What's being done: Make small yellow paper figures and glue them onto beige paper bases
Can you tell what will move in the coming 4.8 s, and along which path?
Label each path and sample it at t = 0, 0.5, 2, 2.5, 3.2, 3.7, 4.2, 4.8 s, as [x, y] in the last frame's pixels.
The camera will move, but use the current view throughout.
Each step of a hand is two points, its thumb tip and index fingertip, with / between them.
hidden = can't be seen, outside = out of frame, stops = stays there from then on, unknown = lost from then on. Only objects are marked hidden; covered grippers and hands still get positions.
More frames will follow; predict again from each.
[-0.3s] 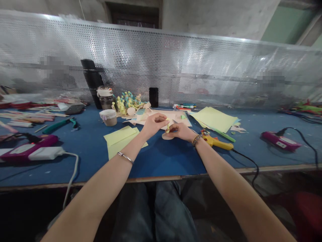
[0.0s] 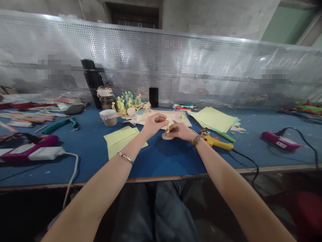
left hand: [169, 122]/[166, 120] [168, 121]/[167, 118] [163, 114]/[165, 114] [162, 114]/[162, 111] [167, 119]/[166, 119] [168, 120]/[167, 120] [168, 121]/[168, 121] [169, 121]/[169, 122]
right hand: [167, 136]/[167, 134] [167, 136]/[167, 134] [167, 135]/[167, 133] [167, 135]/[167, 133] [167, 136]/[165, 132] [167, 131]/[166, 131] [168, 128]/[167, 130] [168, 128]/[167, 128]

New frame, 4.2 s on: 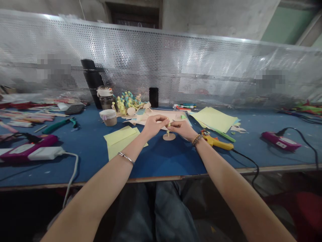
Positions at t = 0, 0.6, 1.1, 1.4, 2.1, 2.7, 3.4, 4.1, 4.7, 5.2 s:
left hand: [169, 121]/[168, 121] [169, 121]/[169, 122] [169, 121]/[169, 122] [170, 122]/[169, 121] [168, 120]/[167, 120] [168, 120]/[167, 120] [169, 120]/[168, 119] [168, 120]/[168, 120] [163, 114]/[165, 117] [163, 116]/[162, 115]

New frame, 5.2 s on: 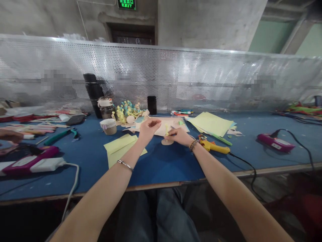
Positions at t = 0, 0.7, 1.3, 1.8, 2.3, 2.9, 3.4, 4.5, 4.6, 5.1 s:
left hand: [161, 124]/[160, 122] [162, 124]/[163, 121] [165, 128]/[164, 122] [166, 129]/[165, 123] [167, 130]/[167, 124] [167, 130]/[166, 123] [166, 129]/[165, 123] [166, 134]/[165, 127] stops

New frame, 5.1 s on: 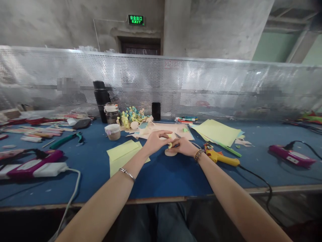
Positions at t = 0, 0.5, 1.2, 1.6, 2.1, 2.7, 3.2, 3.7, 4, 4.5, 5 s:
left hand: [172, 141]/[172, 133] [172, 145]/[173, 135] [171, 148]/[171, 137] [170, 143]/[170, 137] [171, 145]/[170, 143] [171, 147]/[170, 145] [156, 130]/[157, 134] [161, 139]/[163, 138] [159, 140]/[164, 139] [169, 148]/[171, 143] [170, 147]/[172, 144]
right hand: [169, 151]/[170, 151] [169, 151]/[169, 151] [170, 150]/[172, 151] [169, 150]/[171, 151] [171, 152]/[169, 150] [174, 152]/[171, 150] [187, 129]/[185, 127] [176, 141]/[174, 139] stops

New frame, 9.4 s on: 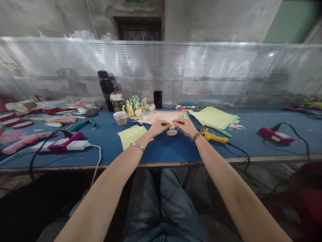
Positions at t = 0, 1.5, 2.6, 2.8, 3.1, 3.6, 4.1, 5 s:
small yellow paper figure on a round beige base: [172, 128] [169, 134] stops
left hand: [171, 125]/[171, 126] [169, 133]/[169, 133] [171, 128]/[170, 126] [171, 128]/[171, 126] [171, 127]/[170, 124] [169, 124]/[170, 125] [169, 124]/[170, 124] [171, 128]/[170, 123]
right hand: [174, 124]/[172, 123] [169, 137]/[169, 135] [169, 136]/[169, 131] [169, 137]/[168, 131] [169, 137]/[171, 132] [172, 133]/[168, 130] [172, 127]/[170, 128] [172, 127]/[170, 128]

